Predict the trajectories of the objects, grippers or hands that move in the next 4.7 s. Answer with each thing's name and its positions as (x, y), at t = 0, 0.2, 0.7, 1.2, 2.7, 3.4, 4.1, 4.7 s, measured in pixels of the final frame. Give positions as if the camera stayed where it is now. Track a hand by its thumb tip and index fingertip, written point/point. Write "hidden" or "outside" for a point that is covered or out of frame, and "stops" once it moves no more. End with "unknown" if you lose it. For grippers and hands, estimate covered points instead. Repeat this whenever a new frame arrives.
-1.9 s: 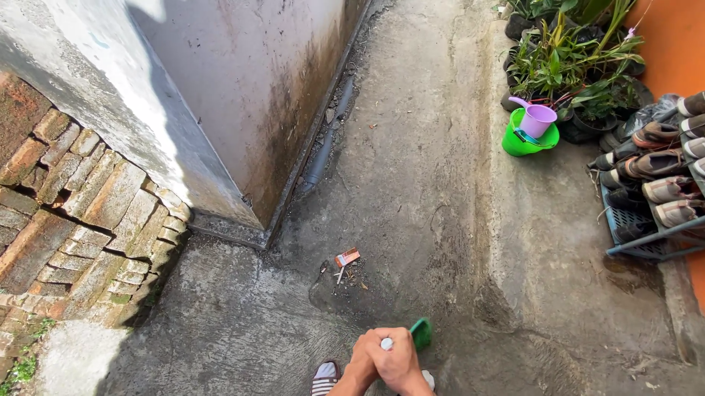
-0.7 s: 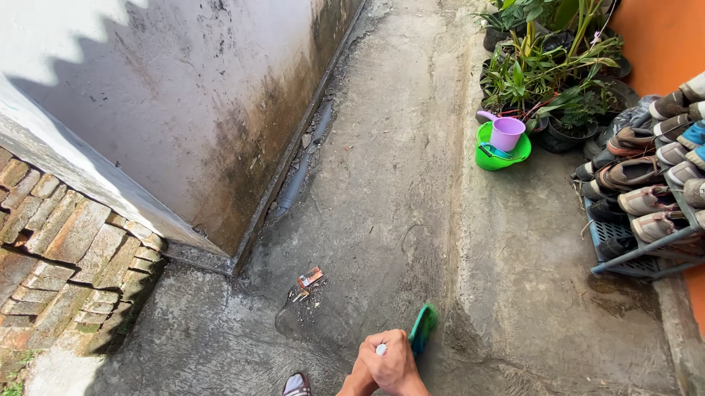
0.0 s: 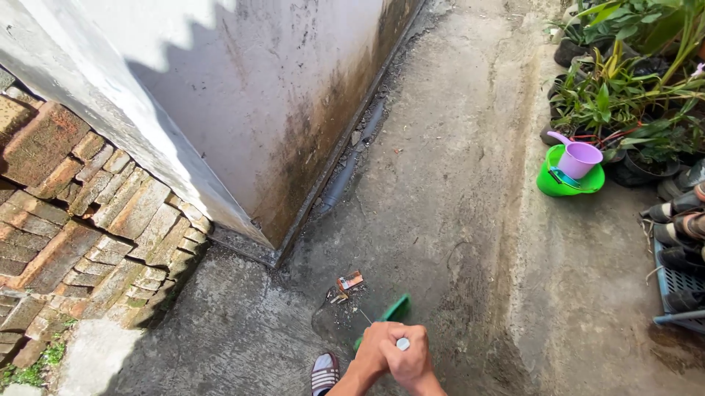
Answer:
green broom: (390, 315) (362, 296) (349, 282) (299, 283) (298, 274) (321, 327) (327, 311) (320, 281)
left hand: (406, 344)/(397, 342) (373, 328)/(366, 329) (366, 314)/(360, 315) (322, 305)/(316, 312) (310, 311)/(317, 308) (307, 296)/(305, 304) (334, 282)/(336, 277) (324, 258)/(320, 250)
right hand: (385, 342)/(399, 352) (348, 332)/(363, 338) (337, 311)/(350, 319) (289, 318)/(304, 324) (250, 324)/(265, 332) (254, 269)/(267, 294) (286, 263)/(306, 273) (278, 244)/(296, 251)

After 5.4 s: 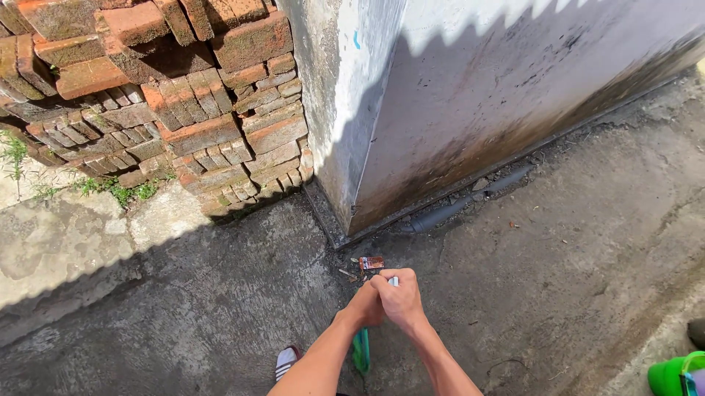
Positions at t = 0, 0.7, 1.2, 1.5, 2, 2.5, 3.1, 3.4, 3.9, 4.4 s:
green broom: (360, 346) (367, 349) (370, 249) (374, 336) (361, 331) (380, 237) (366, 336) (362, 254) (364, 351) (350, 258)
left hand: (385, 306)/(389, 298) (388, 326)/(393, 313) (401, 292)/(399, 279) (399, 297)/(399, 289) (382, 299)/(381, 293) (402, 278)/(399, 273) (382, 303)/(380, 297) (394, 296)/(391, 289) (384, 325)/(380, 314) (365, 282)/(360, 280)
right hand: (373, 280)/(384, 294) (373, 283)/(380, 298) (376, 274)/(381, 285) (378, 267)/(386, 281) (371, 275)/(379, 291) (387, 256)/(392, 272) (368, 282)/(377, 298) (378, 286)/(396, 298) (350, 282)/(372, 300) (332, 288)/(354, 307)

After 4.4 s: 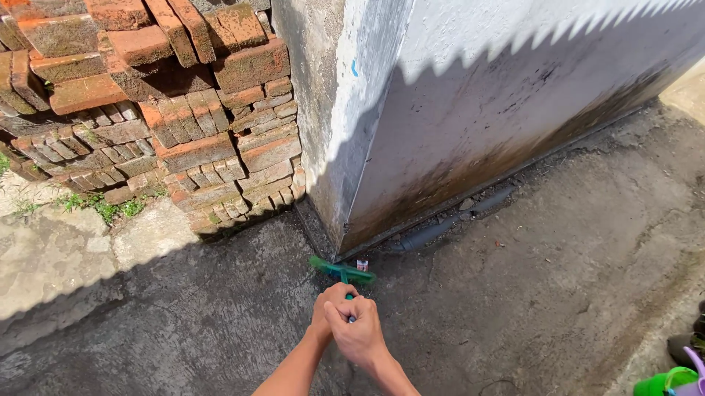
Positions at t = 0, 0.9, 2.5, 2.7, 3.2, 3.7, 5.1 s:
green broom: (345, 277) (303, 306) (209, 320) (165, 311) (139, 260) (162, 283) (85, 239)
left hand: (359, 301)/(353, 299) (361, 306)/(357, 304) (265, 297)/(264, 291) (223, 292)/(223, 288) unknown
right hand: (329, 307)/(351, 326) (351, 292)/(372, 311) (236, 275)/(245, 294) (187, 281)/(210, 292) (99, 276)/(129, 275) (128, 299)/(159, 298) (126, 252)/(130, 258)

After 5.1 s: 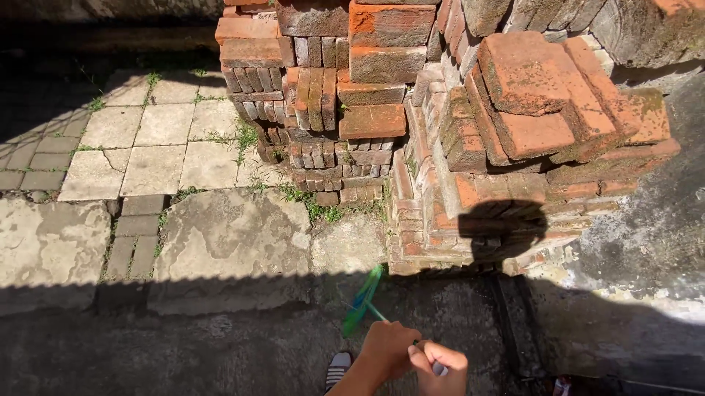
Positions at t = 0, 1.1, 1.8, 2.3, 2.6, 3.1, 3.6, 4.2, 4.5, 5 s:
green broom: (369, 307) outside outside outside (592, 360) (596, 380) (628, 361) outside (676, 358) (607, 385)
left hand: (415, 360)/(412, 355) outside outside unknown
right hand: (416, 353)/(422, 366) outside outside outside outside outside (634, 352)/(644, 386) (641, 344)/(651, 369) (663, 349)/(683, 373) (646, 383)/outside

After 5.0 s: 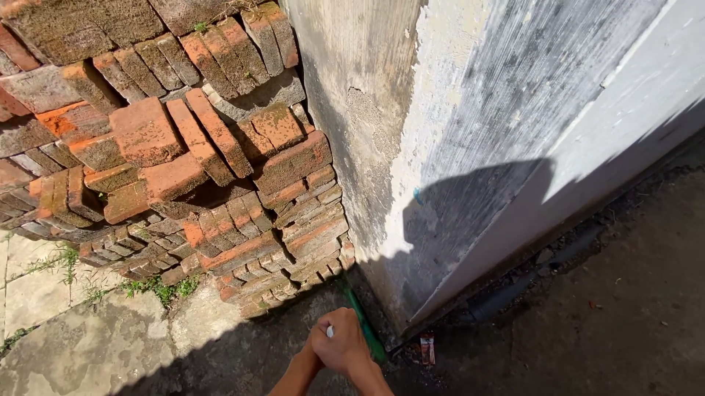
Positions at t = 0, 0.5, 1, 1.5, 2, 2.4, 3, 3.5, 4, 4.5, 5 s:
green broom: (367, 330) (299, 364) (311, 341) (338, 326) (337, 319) (336, 305) (375, 335) (347, 308) (356, 348) (360, 324) (365, 336)
left hand: (341, 345)/(336, 337) (323, 363)/(321, 360) (343, 346)/(341, 340) (367, 342)/(357, 333) (370, 325)/(379, 335) (384, 318)/(360, 301) (409, 352)/(403, 354) (386, 315)/(395, 325) (422, 371)/(410, 352) (411, 353)/(390, 330) (427, 358)/(416, 343)
right hand: (317, 329)/(333, 342) (272, 381)/(304, 388) (302, 359)/(321, 376) (366, 316)/(376, 339) (382, 351)/(376, 339) (386, 321)/(376, 309) (435, 356)/(438, 348) (411, 337)/(403, 328) (424, 360)/(422, 350) (420, 346)/(422, 340) (448, 353)/(448, 351)

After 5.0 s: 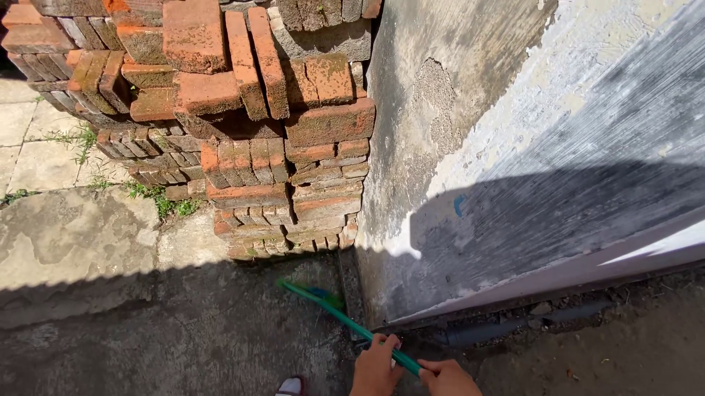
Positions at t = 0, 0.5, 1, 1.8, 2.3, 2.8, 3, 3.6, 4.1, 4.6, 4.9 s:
green broom: (347, 321) (348, 326) (339, 290) (362, 349) (341, 315) (344, 317) (336, 313) (346, 354) outside outside outside
left hand: (403, 369)/(397, 349) (396, 370)/(398, 361) (386, 332)/(382, 316) (412, 385)/(408, 381) (390, 357)/(385, 345) (405, 357)/(398, 355) (382, 364)/(371, 330) outside/(392, 392) outside outside outside
right hand: (423, 370)/(423, 367) (404, 372)/(413, 371) (392, 330)/(396, 325) (420, 388)/(428, 385) (394, 359)/(402, 360) (406, 366)/(404, 356) (383, 359)/(392, 357) outside outside outside outside

